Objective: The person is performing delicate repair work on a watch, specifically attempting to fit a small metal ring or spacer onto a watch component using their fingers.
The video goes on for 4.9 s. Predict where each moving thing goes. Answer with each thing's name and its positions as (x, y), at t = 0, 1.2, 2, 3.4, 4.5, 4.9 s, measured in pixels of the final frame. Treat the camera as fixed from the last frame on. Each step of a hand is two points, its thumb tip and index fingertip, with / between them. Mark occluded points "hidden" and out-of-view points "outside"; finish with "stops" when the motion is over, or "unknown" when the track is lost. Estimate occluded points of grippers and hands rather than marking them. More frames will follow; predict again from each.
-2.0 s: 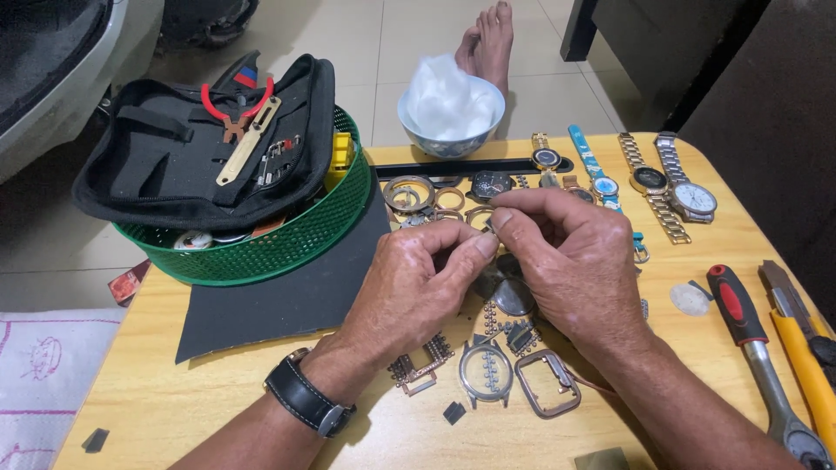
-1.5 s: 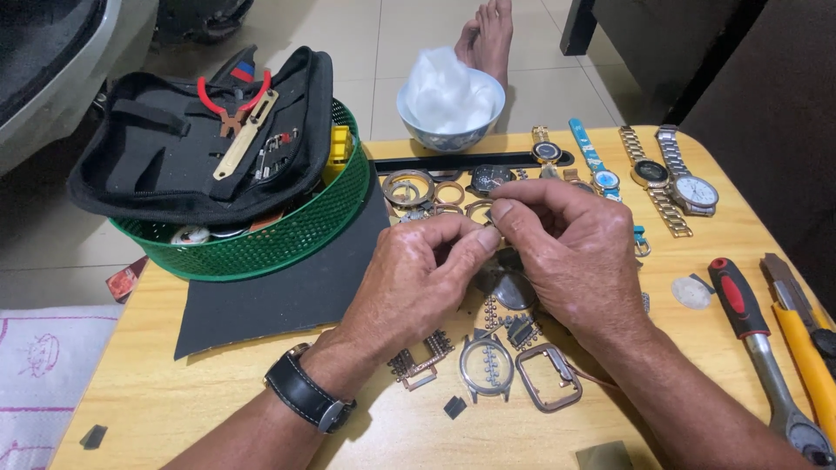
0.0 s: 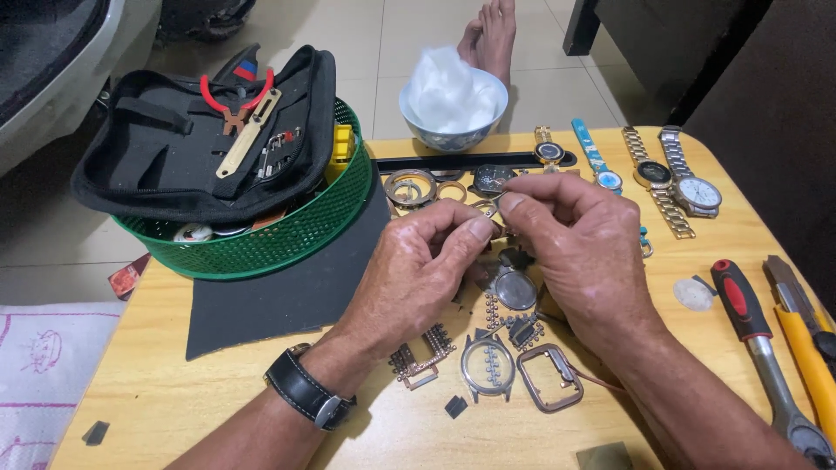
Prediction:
left hand: (485, 233)/(495, 238) (489, 242)/(501, 248) (487, 235)/(499, 245) (489, 244)/(498, 245) (488, 247)/(499, 246) (490, 248)/(501, 256)

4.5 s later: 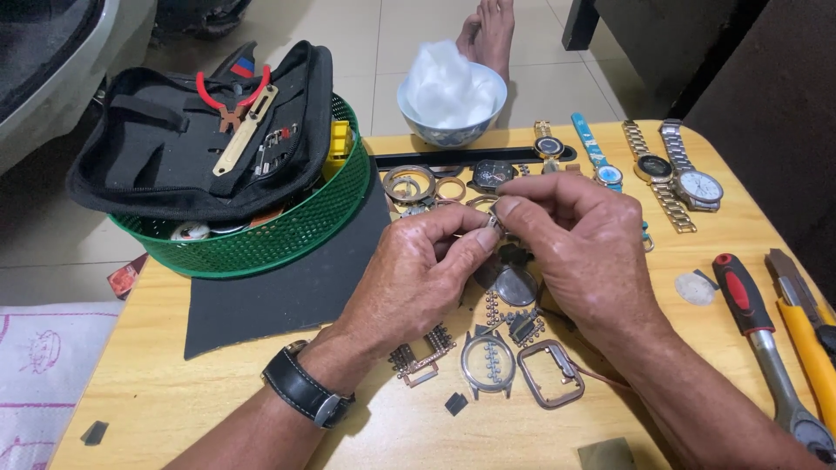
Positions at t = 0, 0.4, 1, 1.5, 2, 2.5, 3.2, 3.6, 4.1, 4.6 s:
small dark sandpaper piece: (495, 209) (497, 208) (500, 207) (502, 206) (513, 191) (505, 201) stops
right hand: (508, 211)/(504, 195) (508, 214)/(501, 194) (509, 215)/(504, 194) (516, 212)/(511, 194) (528, 198)/(527, 175) (517, 212)/(510, 189) stops

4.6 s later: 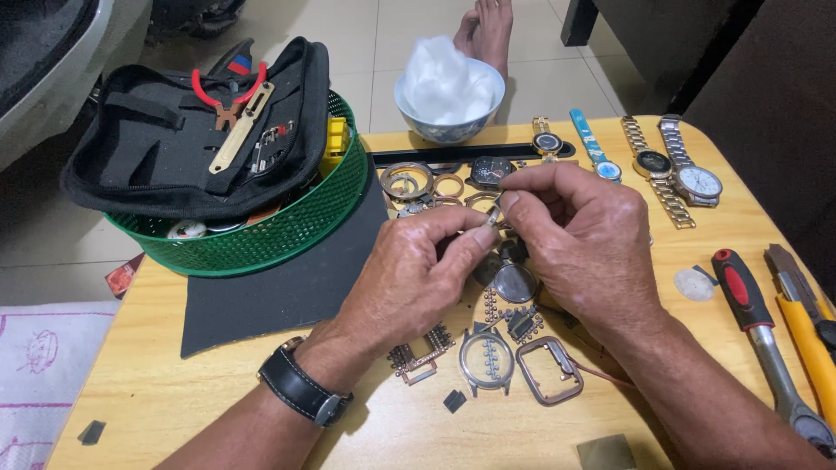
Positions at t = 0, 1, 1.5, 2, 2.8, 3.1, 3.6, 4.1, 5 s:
small round silver watch case: (494, 218) (485, 202) (496, 218) (490, 201) (486, 210) (487, 216) (487, 216) (485, 216) (495, 217)
small dark sandpaper piece: (500, 198) (518, 185) (501, 192) (530, 174) (496, 189) (506, 184) (513, 189) (506, 193) (502, 206)
left hand: (485, 240)/(495, 250) (477, 225)/(492, 229) (487, 237)/(499, 238) (481, 225)/(492, 224) (477, 222)/(491, 231) (475, 219)/(491, 229) (468, 216)/(484, 211) (469, 220)/(485, 215) (483, 232)/(493, 230)
right hand: (513, 204)/(505, 188) (532, 190)/(530, 172) (513, 198)/(509, 180) (542, 179)/(544, 163) (509, 201)/(507, 177) (517, 196)/(515, 173) (525, 195)/(522, 173) (521, 200)/(516, 183) (517, 208)/(508, 192)

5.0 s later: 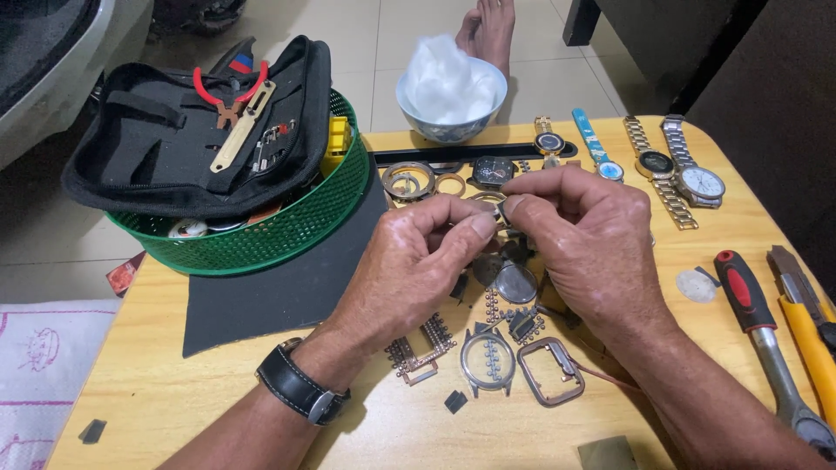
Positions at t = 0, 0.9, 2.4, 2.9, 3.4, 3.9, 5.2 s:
small round silver watch case: (496, 218) (498, 221) (491, 217) (493, 222) (489, 213) (476, 200) (476, 208)
small dark sandpaper piece: (503, 206) (500, 203) (497, 208) (498, 210) (499, 200) (500, 204) (489, 194)
left hand: (484, 232)/(494, 230) (488, 240)/(498, 241) (480, 236)/(491, 227) (483, 239)/(492, 233) (480, 230)/(491, 225) (465, 210)/(477, 212) (460, 208)/(474, 212)
right hand: (518, 209)/(509, 192) (517, 205)/(507, 187) (511, 211)/(501, 195) (510, 213)/(502, 200) (513, 204)/(505, 191) (517, 212)/(506, 197) (506, 200)/(500, 177)

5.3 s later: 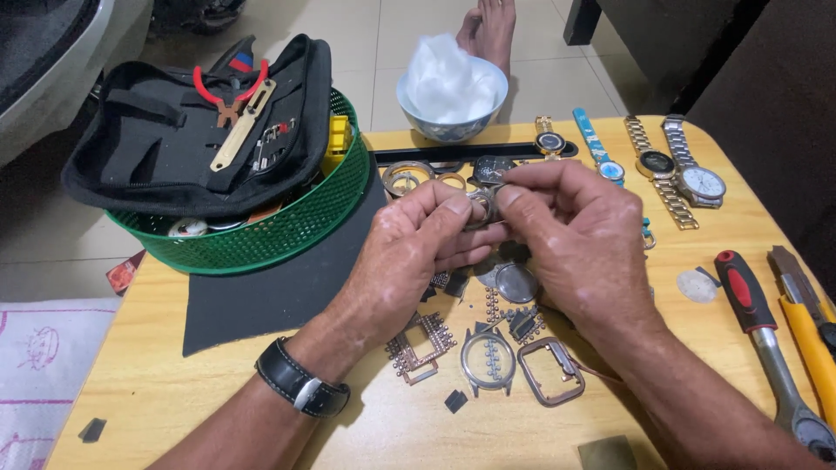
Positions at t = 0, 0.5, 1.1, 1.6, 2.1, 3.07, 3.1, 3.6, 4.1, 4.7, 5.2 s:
small round silver watch case: (477, 210) (478, 215) (476, 215) (478, 221) (475, 225) (474, 228) (476, 230) (476, 234) (474, 223) stops
small dark sandpaper piece: (494, 196) (491, 197) (492, 201) (490, 203) (488, 204) (487, 211) (486, 210) (486, 212) (492, 205) (479, 216) (482, 212)
left hand: (464, 206)/(478, 211) (470, 217)/(481, 226) (466, 215)/(476, 221) (471, 220)/(485, 230) (471, 218)/(480, 233) (471, 217)/(480, 242) (474, 220)/(481, 244) (474, 223)/(481, 244) (468, 210)/(477, 232) (468, 219)/(481, 237) (466, 206)/(468, 247)
right hand: (507, 203)/(504, 182) (505, 203)/(503, 182) (505, 208)/(500, 191) (502, 206)/(497, 191) (500, 212)/(496, 194) (498, 216)/(495, 199) (497, 215)/(494, 198) (499, 216)/(492, 202) (507, 209)/(499, 196) (493, 223)/(488, 206) (494, 218)/(490, 214)

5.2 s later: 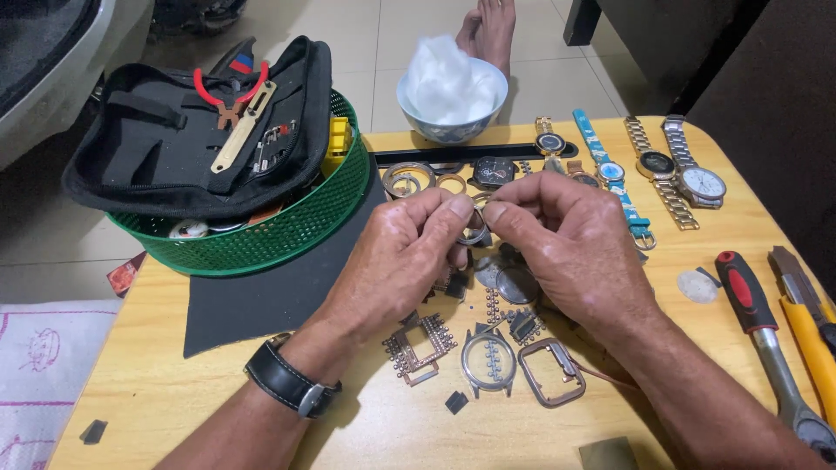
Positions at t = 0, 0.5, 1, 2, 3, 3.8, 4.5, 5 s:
small dark sandpaper piece: (482, 210) (483, 211) (482, 212) (479, 211) (482, 207) (483, 203) (493, 196) (487, 204)
right hand: (494, 217)/(490, 213) (495, 217)/(492, 217) (493, 219)/(485, 211) (492, 218)/(485, 199) (496, 215)/(489, 186) (495, 212)/(487, 184) (506, 207)/(503, 182) (499, 210)/(496, 200)

